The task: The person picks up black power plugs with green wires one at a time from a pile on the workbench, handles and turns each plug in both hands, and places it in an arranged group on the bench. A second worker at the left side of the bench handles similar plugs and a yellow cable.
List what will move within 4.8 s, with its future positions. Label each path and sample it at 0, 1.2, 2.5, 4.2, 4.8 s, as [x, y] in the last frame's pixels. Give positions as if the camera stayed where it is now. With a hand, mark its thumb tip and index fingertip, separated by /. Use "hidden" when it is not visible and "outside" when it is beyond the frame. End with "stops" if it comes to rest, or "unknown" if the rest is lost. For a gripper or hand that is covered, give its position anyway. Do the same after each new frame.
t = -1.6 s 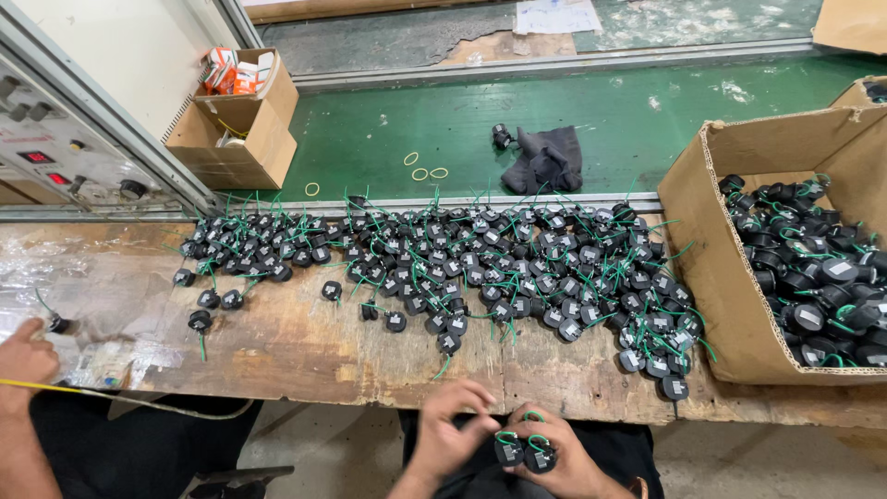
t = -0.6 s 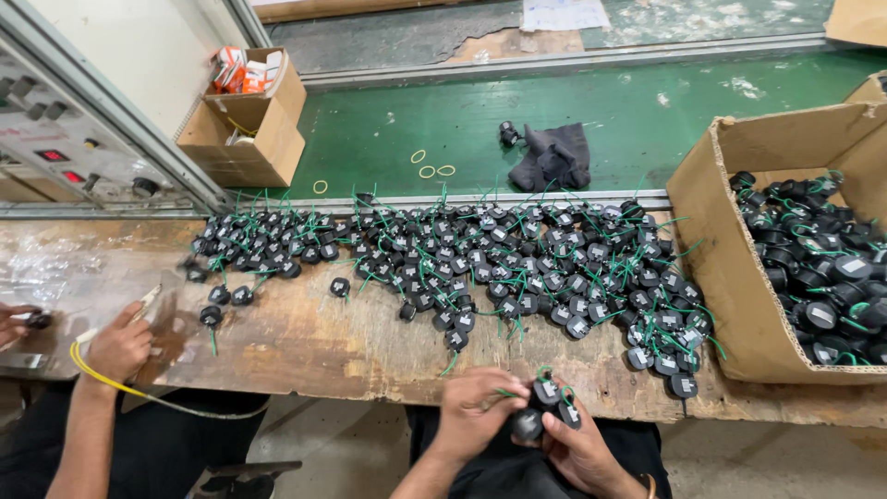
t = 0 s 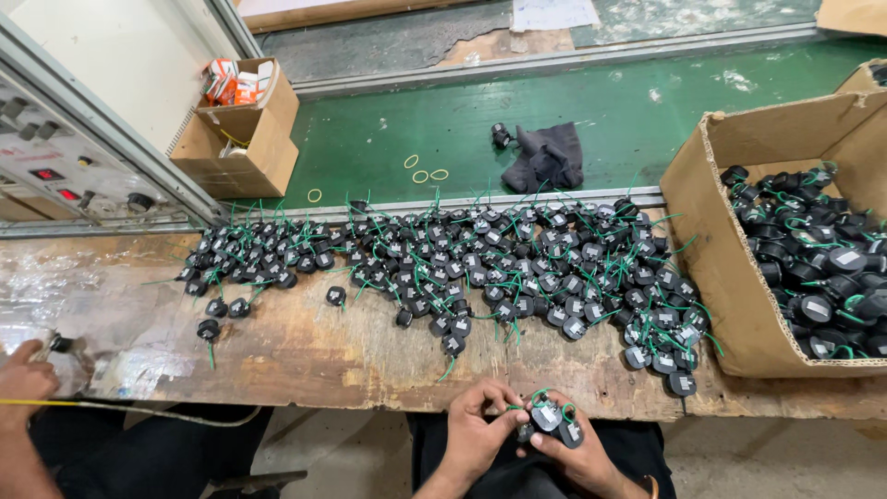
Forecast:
pair of black plugs with green wires: [557, 424] [562, 404] [543, 456] hidden hidden
black plug with green wire: [524, 431] [526, 418] [504, 463] hidden hidden
left hand: [526, 415]/[503, 411] [520, 399]/[522, 387] [520, 411]/[532, 409] [426, 340]/[420, 328] [421, 336]/[417, 325]
right hand: [533, 437]/[527, 404] [547, 418]/[544, 372] [524, 480]/[509, 443] unknown

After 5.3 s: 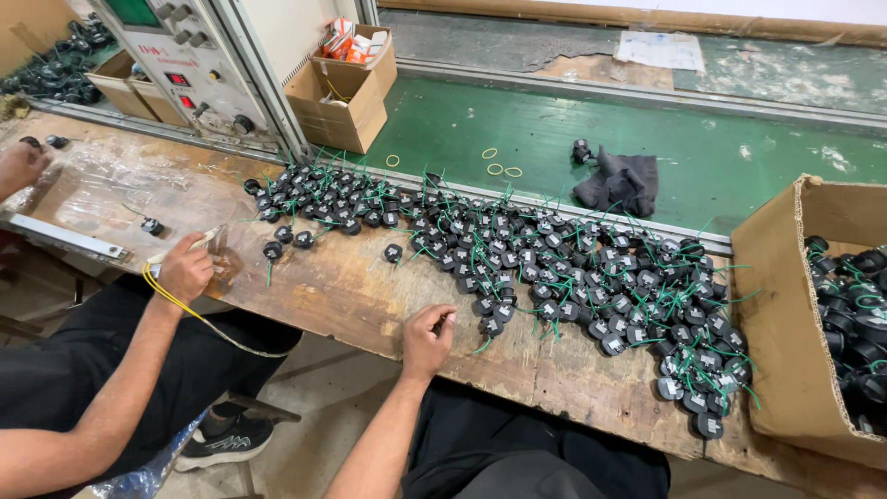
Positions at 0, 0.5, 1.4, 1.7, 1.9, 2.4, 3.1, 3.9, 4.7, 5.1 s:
black plug with green wire: [491, 327] [491, 327] [491, 327] [491, 327] [487, 327] [554, 430] [554, 426] [554, 428] [564, 416] [556, 427]
black plug with green wire: hidden hidden hidden hidden hidden [463, 283] [463, 283] [440, 288] [472, 340] [539, 415]
left hand: [452, 313]/[455, 306] [448, 309]/[450, 303] [468, 348]/[466, 334] [476, 356]/[482, 334] [482, 342]/[491, 335] [554, 412]/[559, 405] [525, 411]/[527, 395] [449, 286]/[443, 276] [462, 325]/[470, 326] [553, 412]/[558, 405]

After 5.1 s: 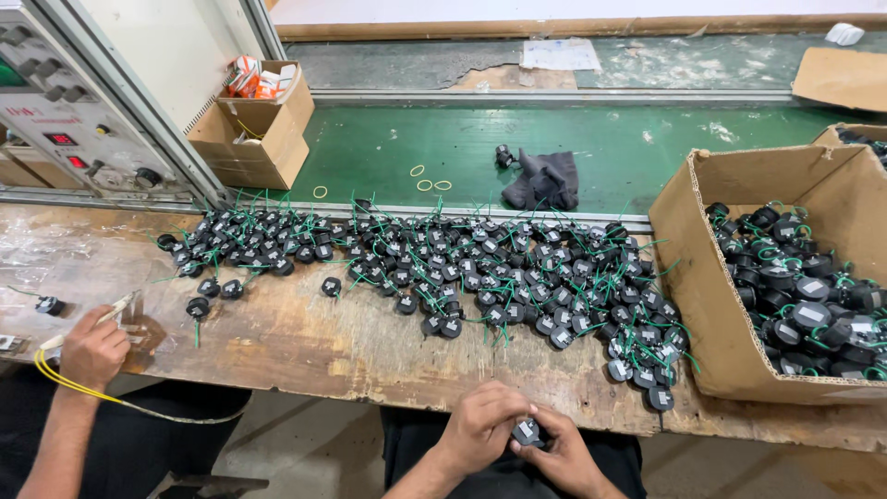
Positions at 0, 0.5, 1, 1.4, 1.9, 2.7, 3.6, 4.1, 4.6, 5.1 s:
black plug with green wire: [527, 431] [517, 431] [521, 425] [539, 416] [523, 418] [517, 434] [536, 436] [541, 436] [547, 431] [552, 427]
black plug with green wire: [431, 324] [431, 324] [433, 327] [405, 330] [512, 405] [501, 415] [520, 423] [530, 427] [536, 423] [541, 411]
black plug with green wire: [450, 327] [450, 327] [450, 327] [450, 327] [450, 327] [450, 327] [431, 359] [419, 360] [425, 363] [428, 362]
left hand: [523, 417]/[525, 409] [510, 417]/[490, 409] [442, 330]/[427, 316] [417, 331]/[394, 311] [524, 401]/[523, 363] [519, 425]/[502, 417] [429, 368]/[435, 350] [409, 357]/[379, 327] [415, 355]/[394, 324] [416, 353]/[410, 335]
right hand: [512, 446]/[512, 421] [505, 445]/[509, 418] [511, 442]/[505, 385] [513, 411]/[505, 398] [496, 428]/[499, 382] [503, 448]/[503, 418] [511, 452]/[513, 433] [512, 446]/[522, 428] [518, 440]/[530, 421] [527, 430]/[526, 399]

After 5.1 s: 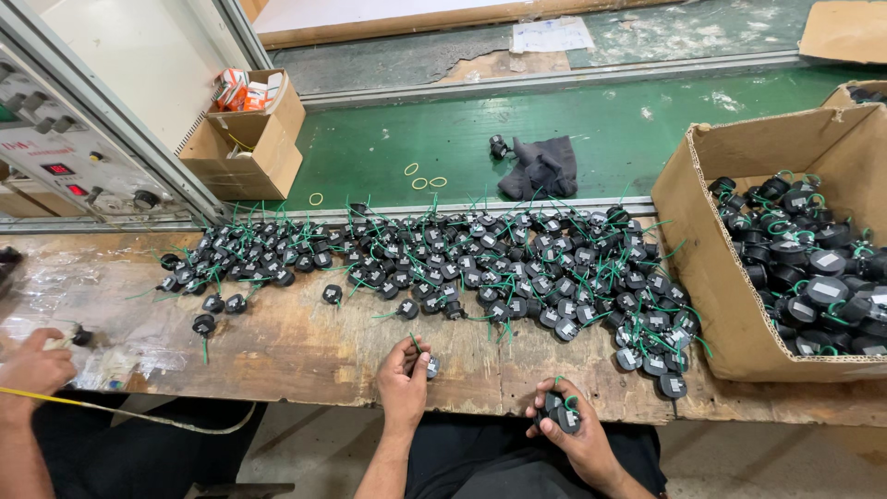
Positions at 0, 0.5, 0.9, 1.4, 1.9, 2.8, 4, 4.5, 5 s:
black plug with green wire: [567, 419] [550, 444] [566, 419] [567, 435] [557, 445] [561, 448] [575, 429] [589, 410] [592, 411]
black plug with green wire: [553, 405] [536, 431] [549, 402] [543, 420] [529, 436] [533, 445] [553, 410] [570, 391] [573, 392]
black plug with green wire: [430, 366] [430, 365] [477, 400] [515, 416] [501, 412] [502, 411] [529, 425] [550, 415] [555, 414]
left hand: [426, 353]/[419, 335] [425, 351]/[419, 333] [478, 383]/[477, 377] [527, 420]/[528, 411] [519, 406]/[513, 396] [499, 400]/[505, 397] [530, 412]/[517, 407] [436, 316]/[422, 293] [415, 329]/[381, 305]
right hand: [542, 423]/[540, 391] [522, 457]/[517, 427] [538, 429]/[532, 383] [531, 437]/[536, 403] [524, 456]/[525, 422] [532, 467]/[522, 435] [545, 430]/[543, 399] [577, 408]/[558, 380] [580, 409]/[561, 380]

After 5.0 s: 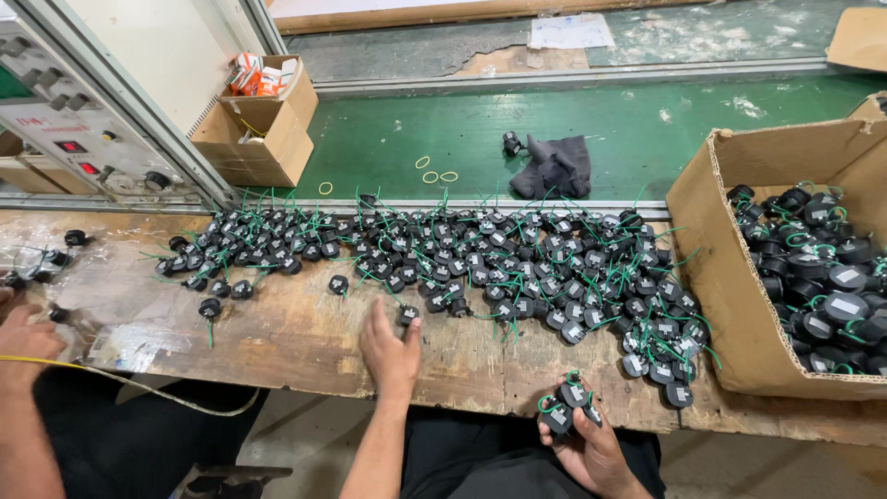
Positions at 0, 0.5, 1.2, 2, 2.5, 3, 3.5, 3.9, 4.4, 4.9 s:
black plug with green wire: [592, 414] [581, 404] [572, 410] [573, 416] [573, 417] [569, 418] [573, 416] [622, 415] outside hidden
black plug with green wire: [574, 394] [566, 383] [570, 389] [568, 394] [565, 394] [561, 395] [565, 394] [616, 389] hidden hidden
black plug with green wire: [556, 416] [544, 388] [548, 389] [548, 400] [545, 401] [542, 402] [546, 400] [590, 393] hidden hidden
black plug with green wire: [406, 316] [474, 387] [537, 412] [541, 426] [537, 428] [535, 429] [538, 428] [575, 418] outside hidden
black plug with green wire: [437, 302] [437, 302] [437, 302] [437, 302] [437, 302] [437, 302] [437, 302] [435, 299] [417, 336] [450, 365]
left hand: [419, 323]/[385, 297] [469, 372]/[471, 363] [520, 412]/[517, 402] [439, 345]/[436, 345] [442, 345]/[437, 346] [444, 347]/[439, 348] [479, 367]/[470, 346] [456, 324]/[445, 300] [413, 326]/[414, 314] [453, 357]/[459, 350]
right hand: [580, 411]/[562, 382] [568, 403]/[560, 367] [547, 421]/[563, 369] [558, 427]/[560, 368] [556, 430]/[556, 368] [554, 426]/[552, 369] [554, 423]/[557, 372] [595, 418]/[611, 366] [866, 334]/outside [761, 350]/[779, 345]

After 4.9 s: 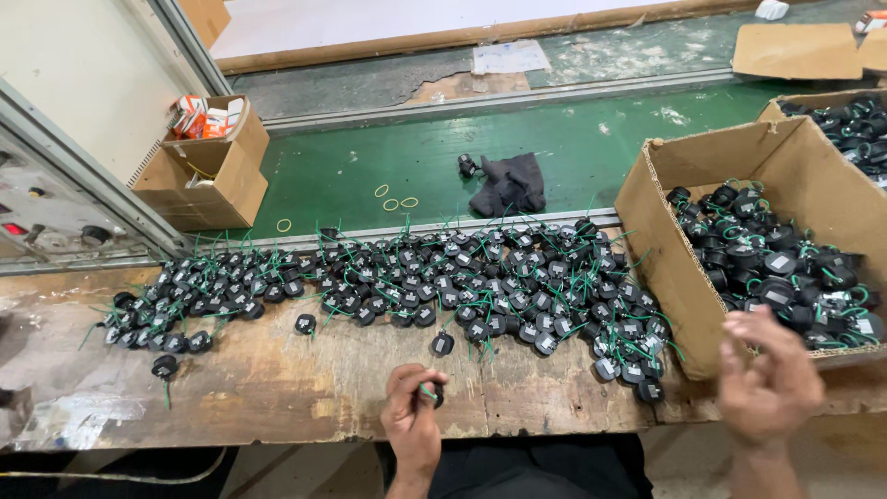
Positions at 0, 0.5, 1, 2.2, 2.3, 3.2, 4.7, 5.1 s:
black plug with green wire: [430, 394] [517, 450] [532, 457] [551, 440] [546, 441] [540, 436] [534, 432] [531, 444]
black plug with green wire: [442, 344] [442, 344] [442, 344] [442, 344] [439, 345] [411, 384] [511, 431] [506, 441]
left hand: [433, 384]/[437, 376] [512, 431]/[517, 420] [536, 439]/[514, 434] [454, 364]/[433, 339] [460, 369]/[440, 331] [427, 374]/[416, 360] [517, 434]/[509, 428] [521, 427]/[521, 422]
right hand: [720, 339]/[734, 332] [498, 473]/[489, 424] [515, 475]/[505, 433] [523, 445]/[526, 404] [522, 444]/[522, 407] [520, 442]/[515, 420] [515, 447]/[514, 425] [509, 453]/[507, 420]

